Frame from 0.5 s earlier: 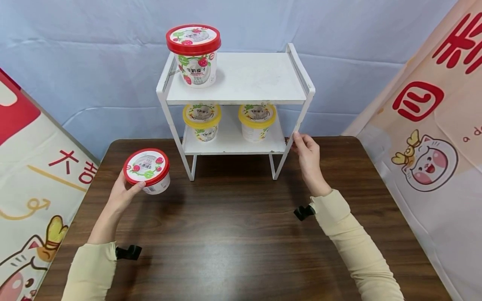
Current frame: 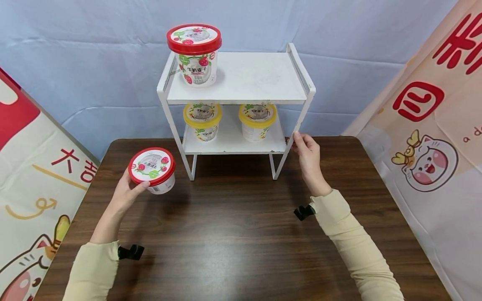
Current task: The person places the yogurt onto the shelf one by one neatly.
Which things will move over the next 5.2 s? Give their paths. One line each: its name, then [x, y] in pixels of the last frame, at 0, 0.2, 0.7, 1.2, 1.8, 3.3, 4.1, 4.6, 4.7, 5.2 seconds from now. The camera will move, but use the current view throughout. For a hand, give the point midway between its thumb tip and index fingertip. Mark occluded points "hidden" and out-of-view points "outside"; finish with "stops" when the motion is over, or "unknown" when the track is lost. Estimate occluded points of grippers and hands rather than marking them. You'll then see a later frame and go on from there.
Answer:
red-lidded strawberry yogurt tub: [154, 170] [156, 170] [161, 169] [169, 167] [181, 166] [215, 164] [228, 160] [234, 156] [237, 154] [249, 141]
left hand: [151, 170] [153, 170] [160, 169] [167, 169] [179, 166] [211, 160] [222, 156] [229, 153] [231, 151] [242, 137]

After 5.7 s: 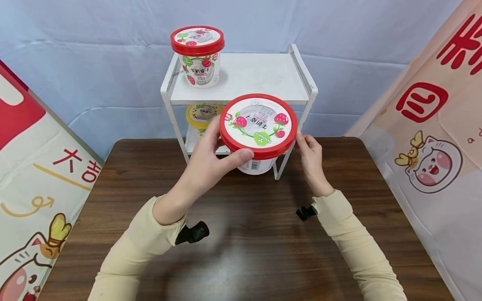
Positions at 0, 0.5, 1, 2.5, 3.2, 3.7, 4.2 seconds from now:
red-lidded strawberry yogurt tub: [258, 132] [261, 112] [262, 94] [271, 40] [271, 43] [269, 48] [267, 52]
left hand: [249, 127] [252, 109] [255, 91] [264, 32] [265, 33] [264, 38] [262, 42]

